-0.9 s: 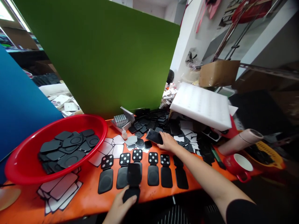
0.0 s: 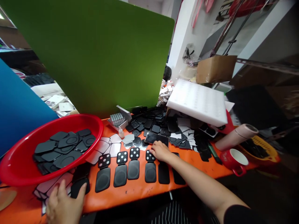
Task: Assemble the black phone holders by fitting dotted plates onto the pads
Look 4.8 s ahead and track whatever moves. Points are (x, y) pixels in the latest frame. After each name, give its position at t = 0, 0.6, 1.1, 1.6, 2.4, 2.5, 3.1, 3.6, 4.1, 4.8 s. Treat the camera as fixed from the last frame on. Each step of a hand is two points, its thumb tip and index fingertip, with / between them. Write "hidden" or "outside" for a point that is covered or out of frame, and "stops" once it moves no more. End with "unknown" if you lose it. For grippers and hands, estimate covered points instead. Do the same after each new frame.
black smartphone: (156, 139) (156, 139) (154, 140) (142, 156) (141, 157) (140, 159) (142, 161) (155, 143) (160, 138) (162, 141)
black phone holder with dotted plate: (150, 167) (147, 174) (142, 172) (145, 180) (141, 181) (140, 183) (142, 185) (148, 173) (148, 165) (149, 159)
left hand: (87, 182)/(66, 178) (149, 178)/(151, 176) (147, 174)/(147, 174) (150, 178)/(150, 174) (146, 181)/(147, 178) (146, 182)/(146, 179) (148, 186)/(148, 181) (149, 184)/(150, 175) (149, 173)/(145, 162) (108, 177)/(100, 167)
right hand: (150, 151)/(152, 151) (153, 147)/(153, 147) (155, 151)/(155, 136) (149, 161)/(146, 145) (173, 147)/(167, 146) (173, 147)/(167, 146) (153, 176)/(152, 150) (159, 153)/(160, 137) (161, 145)/(164, 134) (153, 156)/(152, 145)

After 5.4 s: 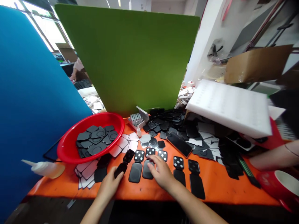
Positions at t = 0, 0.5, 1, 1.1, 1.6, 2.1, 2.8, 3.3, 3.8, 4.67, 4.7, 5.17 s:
plain black phone holder: (102, 169) (102, 169) (102, 169) (102, 169) (101, 170) (113, 191) outside outside outside outside outside outside
black phone holder with dotted plate: (124, 164) (145, 176) (144, 179) (142, 179) (135, 186) (128, 202) outside outside outside outside outside outside
left hand: (125, 171)/(124, 169) (144, 187)/(144, 177) (142, 189)/(143, 178) (132, 183)/(134, 175) (106, 165)/(104, 169) (114, 190)/(120, 185) outside outside outside outside/(117, 218) outside/(118, 219) outside/(121, 216)
right hand: (150, 164)/(147, 156) (150, 159)/(148, 164) (149, 161)/(147, 166) (148, 161)/(147, 166) (143, 168)/(143, 174) (133, 181)/(129, 184) outside outside outside (128, 196)/(128, 194) (128, 197)/(128, 194) (132, 196)/(133, 196)

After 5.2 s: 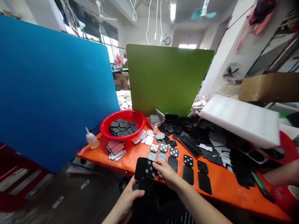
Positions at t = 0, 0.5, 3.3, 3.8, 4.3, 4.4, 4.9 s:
black smartphone: (190, 146) (190, 146) (261, 156) outside hidden hidden hidden
plain black phone holder: (140, 174) (132, 166) hidden hidden (140, 152) stops
black phone holder with dotted plate: (149, 179) (151, 184) hidden hidden (184, 165) (188, 168) (172, 167)
left hand: (145, 192)/(145, 174) (135, 168)/(137, 164) unknown
right hand: (153, 163)/(153, 166) (166, 193)/(163, 192) (264, 168)/(288, 156) outside (285, 181)/(283, 179) (234, 172)/(227, 171) (174, 156)/(172, 158)

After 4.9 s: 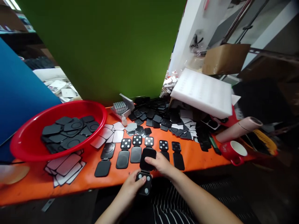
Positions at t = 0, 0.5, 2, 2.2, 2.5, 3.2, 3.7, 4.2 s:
black smartphone: hidden hidden (253, 133) (283, 137) (222, 147) (168, 148) (160, 143) (149, 137)
black phone holder with dotted plate: (146, 171) (148, 171) hidden (180, 155) (181, 159) (168, 170) (159, 164) (149, 157)
right hand: (147, 157)/(146, 158) (151, 151)/(150, 160) (248, 136)/(259, 135) (271, 141)/(284, 144) (226, 160)/(230, 141) (174, 161)/(172, 139) (197, 142)/(199, 131) (195, 152)/(196, 147)

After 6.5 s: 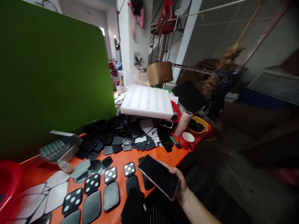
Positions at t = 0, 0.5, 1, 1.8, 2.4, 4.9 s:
black smartphone: (158, 176) (206, 137) (195, 128) stops
black phone holder with dotted plate: hidden hidden (127, 201) outside outside outside
right hand: (170, 170)/(158, 161) (211, 141)/(212, 135) (200, 123)/(201, 124) outside outside (114, 152)/(117, 146)

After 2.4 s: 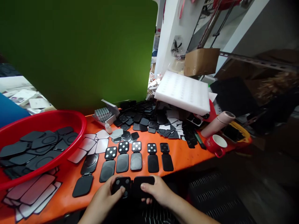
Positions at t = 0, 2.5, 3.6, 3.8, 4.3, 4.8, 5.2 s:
black phone holder with dotted plate: (134, 188) (50, 190) stops
black hinged holder pad: hidden (143, 123) (148, 144) (147, 128) hidden hidden hidden
left hand: (125, 186)/(125, 179) (93, 176)/(93, 169) (107, 173)/(106, 167) (107, 176)/(103, 167) (111, 173)/(105, 162) unknown
right hand: (142, 184)/(140, 187) (144, 128)/(145, 125) (159, 139)/(155, 146) (154, 127)/(153, 131) (153, 135)/(152, 135) (142, 152)/(140, 153) (138, 149)/(140, 140)

